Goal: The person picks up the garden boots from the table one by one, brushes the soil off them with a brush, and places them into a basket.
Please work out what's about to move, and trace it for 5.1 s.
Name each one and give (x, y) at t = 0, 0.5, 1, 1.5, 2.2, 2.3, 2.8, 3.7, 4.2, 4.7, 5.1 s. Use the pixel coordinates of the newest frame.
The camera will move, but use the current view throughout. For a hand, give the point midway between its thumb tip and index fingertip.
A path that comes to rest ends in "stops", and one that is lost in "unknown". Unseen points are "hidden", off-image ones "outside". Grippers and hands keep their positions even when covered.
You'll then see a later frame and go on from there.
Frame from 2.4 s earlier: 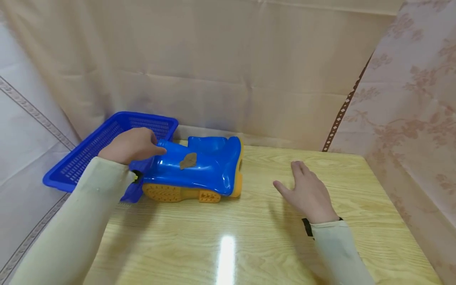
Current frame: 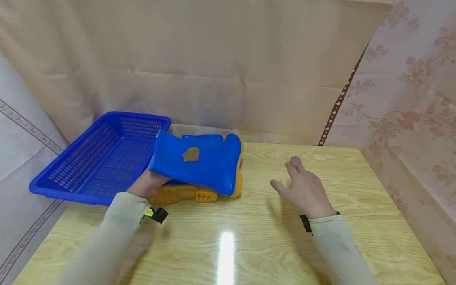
blue rubber boot with yellow sole: hidden hidden (215, 159) (250, 154) (246, 145) (244, 144) (255, 143) (261, 152) (264, 153) (250, 141) (248, 148)
right hand: (279, 171) (280, 172) (280, 172) (275, 171) (278, 170) (283, 173) (294, 169) (292, 165) (295, 166) (295, 170) (297, 174)

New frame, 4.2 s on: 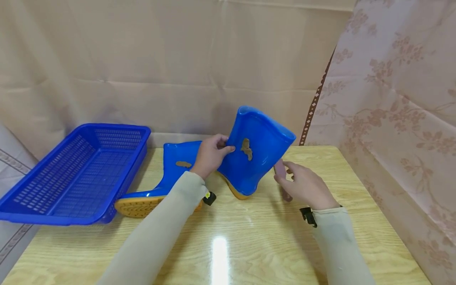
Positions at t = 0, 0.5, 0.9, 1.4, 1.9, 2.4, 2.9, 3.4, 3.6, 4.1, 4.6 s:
blue rubber boot with yellow sole: (247, 156) (232, 145) (230, 152) (228, 151) (229, 151) (229, 152) (231, 152) (229, 153) stops
pink handled brush: (281, 175) (281, 175) (281, 175) (269, 170) (270, 161) (237, 122) (214, 134) (216, 137) (215, 140) stops
left hand: (233, 144) (219, 138) (218, 147) (215, 150) (216, 150) (217, 150) (219, 150) (219, 152) (217, 151) (216, 149) (212, 146)
right hand: (277, 167) (277, 171) (280, 175) (282, 186) (288, 172) (282, 142) (260, 153) (257, 153) (255, 153) (254, 155) (252, 156)

